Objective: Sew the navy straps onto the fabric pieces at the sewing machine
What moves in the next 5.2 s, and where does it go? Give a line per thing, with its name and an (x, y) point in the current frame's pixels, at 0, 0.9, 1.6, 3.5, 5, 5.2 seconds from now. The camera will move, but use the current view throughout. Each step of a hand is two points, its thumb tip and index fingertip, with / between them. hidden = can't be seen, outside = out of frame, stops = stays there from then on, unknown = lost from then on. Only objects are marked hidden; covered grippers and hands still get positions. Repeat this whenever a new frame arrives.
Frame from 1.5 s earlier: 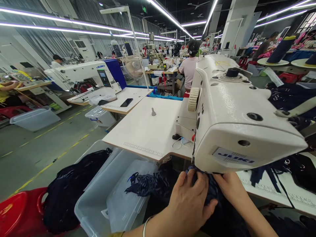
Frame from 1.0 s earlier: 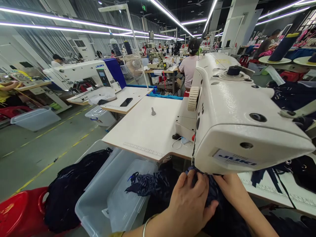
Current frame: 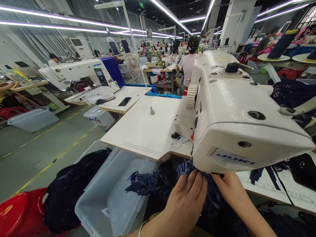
navy lace garment with straps: (213, 197) (213, 198) (212, 195) (196, 203) (215, 206) (215, 204)
left hand: (202, 196)/(205, 179) (203, 193)/(205, 178) (202, 191)/(203, 176) (180, 202)/(179, 233) (199, 191)/(203, 178) (199, 192)/(204, 178)
right hand: (210, 168)/(208, 164) (210, 167)/(205, 168) (213, 168)/(210, 165) (206, 182)/(207, 184) (210, 165)/(205, 165) (211, 166)/(205, 160)

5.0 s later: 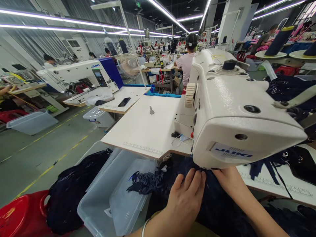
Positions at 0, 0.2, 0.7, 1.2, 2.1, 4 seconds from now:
right hand: (210, 162)/(205, 162) (211, 162)/(205, 157) (210, 162)/(204, 156) (210, 162)/(205, 156) (210, 162)/(206, 155) (238, 187)/(227, 184)

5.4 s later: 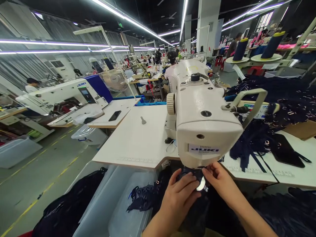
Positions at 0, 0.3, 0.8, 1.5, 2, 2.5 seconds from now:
navy lace garment with straps: (202, 205) (202, 206) (202, 207) (204, 204) (206, 200) (211, 196)
left hand: (199, 192)/(200, 184) (201, 193)/(202, 185) (196, 190)/(199, 183) (200, 191)/(203, 184) (202, 192)/(204, 182) (205, 189)/(200, 176)
right hand: (201, 169)/(206, 172) (201, 168)/(204, 169) (206, 167)/(209, 172) (201, 170)/(202, 170) (202, 167)/(203, 169) (200, 162)/(198, 160)

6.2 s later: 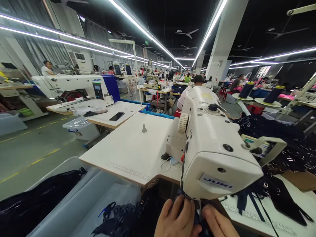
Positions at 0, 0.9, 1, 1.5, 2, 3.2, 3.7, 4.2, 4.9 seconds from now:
navy lace garment with straps: (198, 221) outside outside outside outside outside outside (188, 212) (198, 218)

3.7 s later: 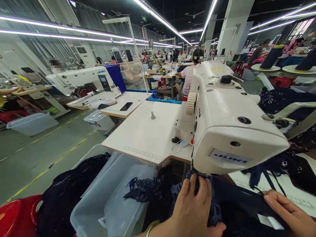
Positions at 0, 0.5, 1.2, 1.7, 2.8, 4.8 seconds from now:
navy lace garment with straps: (232, 207) (199, 184) (208, 189) (208, 185) (206, 182) outside
left hand: (227, 224)/(209, 182) (179, 182)/(187, 170) (196, 195)/(206, 186) (195, 193)/(204, 182) (194, 196)/(201, 182) (202, 200)/(185, 198)
right hand: (261, 195)/(264, 202) (208, 175)/(211, 176) (213, 180)/(208, 174) (211, 177)/(204, 172) (210, 178)/(207, 181) outside

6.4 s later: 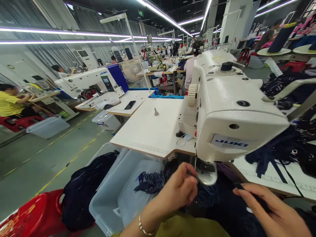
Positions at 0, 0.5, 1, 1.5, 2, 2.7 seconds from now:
navy lace garment with straps: (217, 201) (212, 212) (221, 205) (218, 208) (218, 206) (217, 205)
left hand: (196, 179)/(193, 176) (220, 221)/(217, 198) (214, 190)/(214, 192) (210, 193)/(216, 194) (210, 194)/(216, 188) (213, 196)/(212, 199)

